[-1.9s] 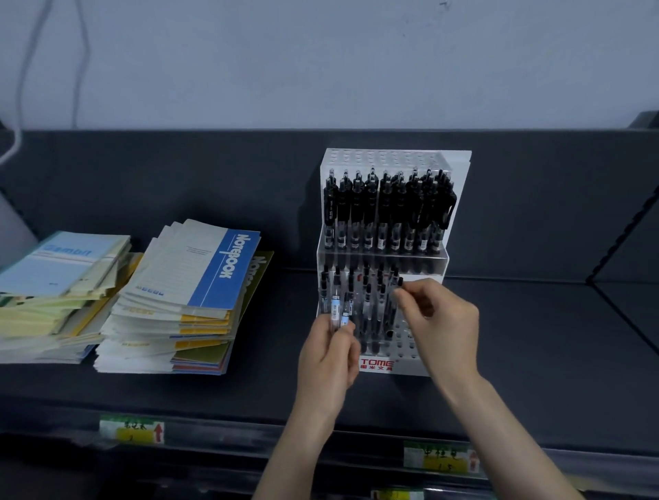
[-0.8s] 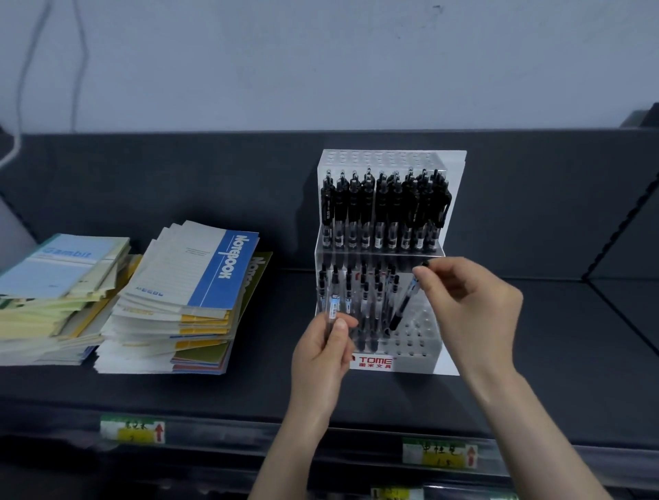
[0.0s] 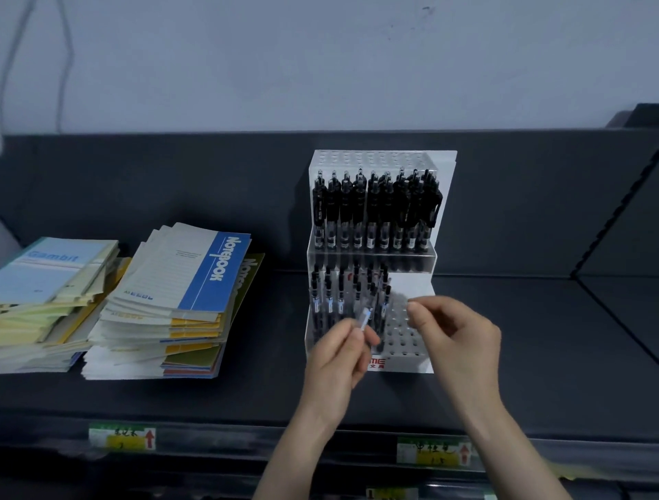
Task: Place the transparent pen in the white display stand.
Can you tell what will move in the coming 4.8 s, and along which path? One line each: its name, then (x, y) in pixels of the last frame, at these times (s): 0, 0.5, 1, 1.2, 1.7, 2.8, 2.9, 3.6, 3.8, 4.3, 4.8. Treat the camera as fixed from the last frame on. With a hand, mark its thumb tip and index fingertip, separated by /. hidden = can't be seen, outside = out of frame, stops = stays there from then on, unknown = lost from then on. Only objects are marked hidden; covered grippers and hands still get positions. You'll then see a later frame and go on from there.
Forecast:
transparent pen with black grip: (364, 321) (435, 298) (395, 293) (391, 302) (390, 309) hidden hidden hidden hidden hidden hidden
left hand: (359, 326)/(378, 345) (404, 338)/(413, 352) (383, 348)/(382, 345) (380, 346)/(379, 342) (426, 366)/(428, 356) outside outside outside outside outside outside
right hand: (408, 307)/(406, 303) (455, 273)/(456, 274) (401, 261)/(404, 259) (394, 278)/(399, 278) (461, 352)/(467, 330) outside outside outside outside outside outside

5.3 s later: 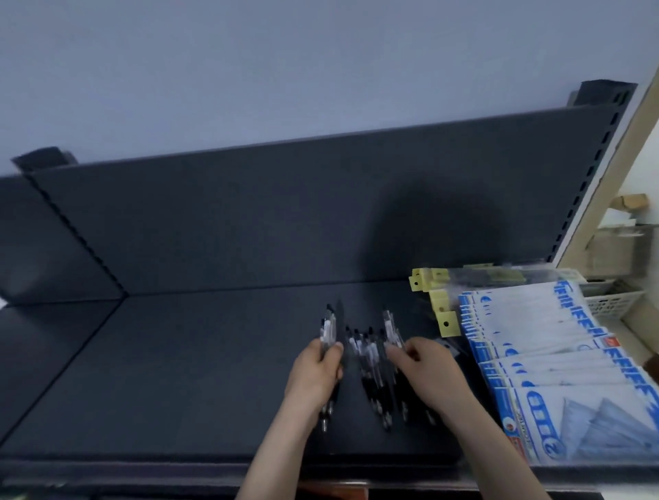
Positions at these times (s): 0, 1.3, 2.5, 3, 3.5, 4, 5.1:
bunch of transparent pens: (328, 356) outside outside outside outside outside outside
transparent pen with black grip: (395, 350) outside outside outside outside outside hidden
left hand: (336, 342)/(335, 366) outside outside outside outside outside outside
right hand: (386, 343)/(407, 368) outside outside outside outside outside outside

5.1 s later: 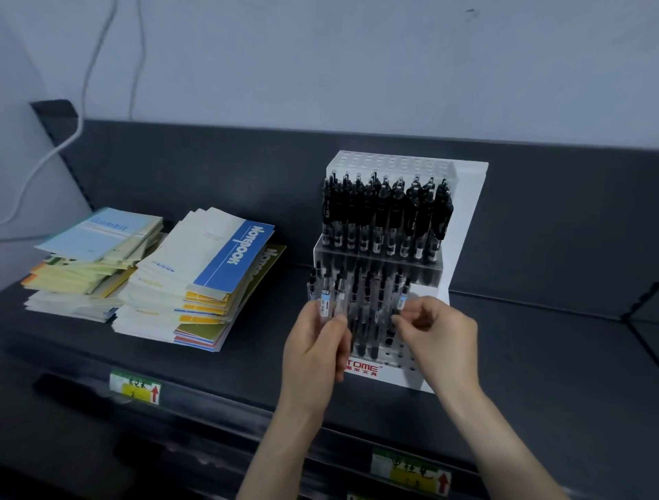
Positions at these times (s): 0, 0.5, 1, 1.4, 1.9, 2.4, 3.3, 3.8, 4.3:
bunch of transparent pens: (332, 309) (346, 319) (371, 335) (347, 329) (345, 325) (382, 328) (364, 328) (382, 331) hidden
transparent pen with black grip: hidden hidden (393, 330) (423, 294) (394, 318) (398, 313) stops
transparent pen with black grip: hidden hidden hidden hidden hidden (399, 323) (409, 308) stops
left hand: (340, 314)/(346, 327) (356, 325)/(353, 340) (385, 341)/(375, 356) (361, 330)/(343, 358) (341, 323)/(356, 343) (396, 334)/(388, 352) (370, 326)/(383, 343) (379, 331)/(401, 352) (404, 362)/(398, 377)
right hand: (394, 316)/(397, 314) (393, 322)/(396, 327) (385, 332)/(386, 333) (427, 282)/(429, 283) (390, 320)/(395, 323) (399, 328)/(406, 323) (411, 293)/(412, 289) (413, 317)/(412, 317) (477, 260)/(478, 259)

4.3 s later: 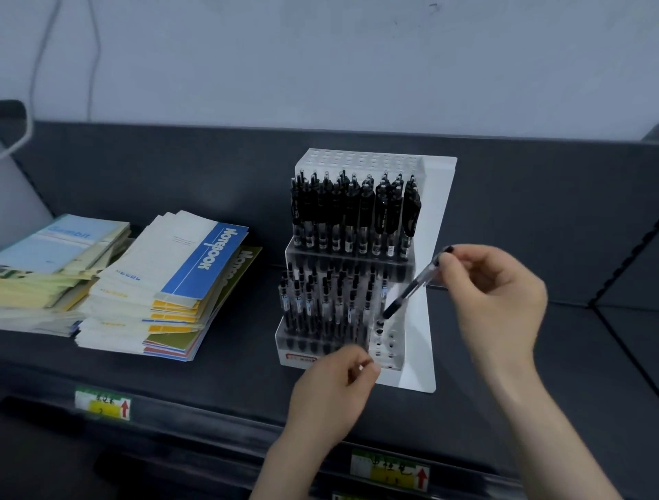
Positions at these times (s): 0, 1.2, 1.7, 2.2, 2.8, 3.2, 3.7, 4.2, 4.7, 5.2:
left hand: (379, 361)/(374, 376) (527, 407)/(514, 370) outside outside outside outside outside outside outside outside
right hand: (445, 256)/(445, 255) (541, 423)/(571, 387) outside unknown

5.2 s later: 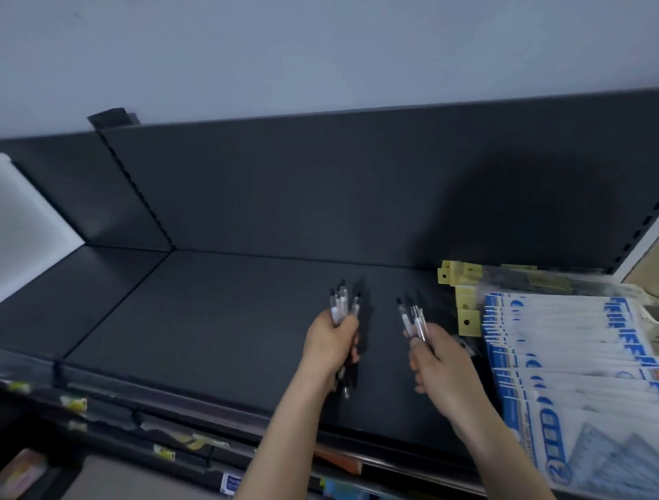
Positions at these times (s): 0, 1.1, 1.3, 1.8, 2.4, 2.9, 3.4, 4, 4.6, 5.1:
bunch of transparent pens: (344, 325) outside outside outside outside outside outside outside outside outside
transparent pen with black grip: (421, 330) outside outside outside outside outside outside outside outside hidden
transparent pen with black grip: (408, 324) outside outside outside outside outside outside outside outside outside
left hand: (353, 318)/(353, 328) outside outside outside outside outside outside outside outside outside
right hand: (414, 338)/(402, 339) outside outside outside outside outside outside outside outside outside

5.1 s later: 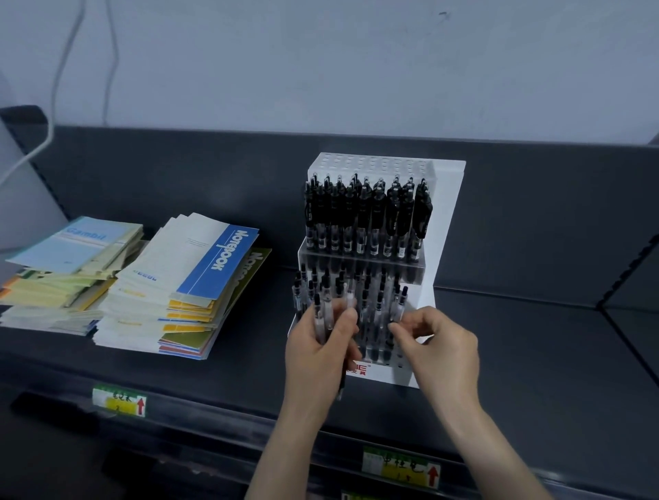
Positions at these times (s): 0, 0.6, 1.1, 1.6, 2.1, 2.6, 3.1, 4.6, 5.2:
bunch of transparent pens: (332, 318) (349, 329) (374, 344) (349, 332) (355, 333) (371, 338) (352, 337) (354, 335) (374, 343)
transparent pen with black grip: hidden hidden (418, 333) (420, 286) (412, 309) (409, 305) hidden hidden hidden
transparent pen with black grip: hidden hidden hidden hidden hidden (440, 305) (411, 310) (408, 309) hidden
left hand: (351, 310)/(354, 311) (369, 325)/(369, 329) (393, 343)/(394, 352) (360, 336)/(359, 344) (366, 335)/(371, 345) (381, 339)/(394, 346) (360, 337)/(360, 345) (353, 330)/(370, 350) (364, 349)/(373, 346)
right hand: (392, 324)/(400, 331) (388, 333)/(398, 334) (421, 318)/(423, 324) (421, 268)/(424, 265) (416, 299)/(418, 296) (465, 283)/(466, 286) (415, 294)/(418, 290) (421, 292)/(425, 288) (420, 328)/(421, 322)

